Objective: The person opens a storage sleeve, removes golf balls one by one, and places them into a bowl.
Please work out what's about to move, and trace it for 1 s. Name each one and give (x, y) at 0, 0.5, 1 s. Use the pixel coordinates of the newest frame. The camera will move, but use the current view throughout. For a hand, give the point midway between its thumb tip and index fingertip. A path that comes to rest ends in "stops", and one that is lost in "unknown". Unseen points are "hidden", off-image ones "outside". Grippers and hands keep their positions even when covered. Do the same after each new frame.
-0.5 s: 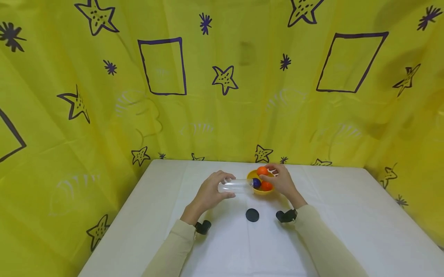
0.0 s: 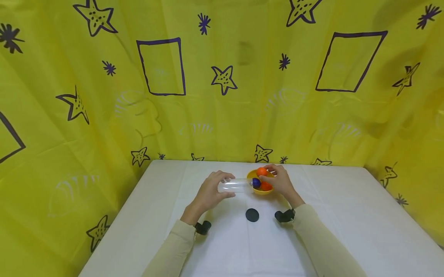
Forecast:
right hand: (265, 173) (269, 172) (278, 178)

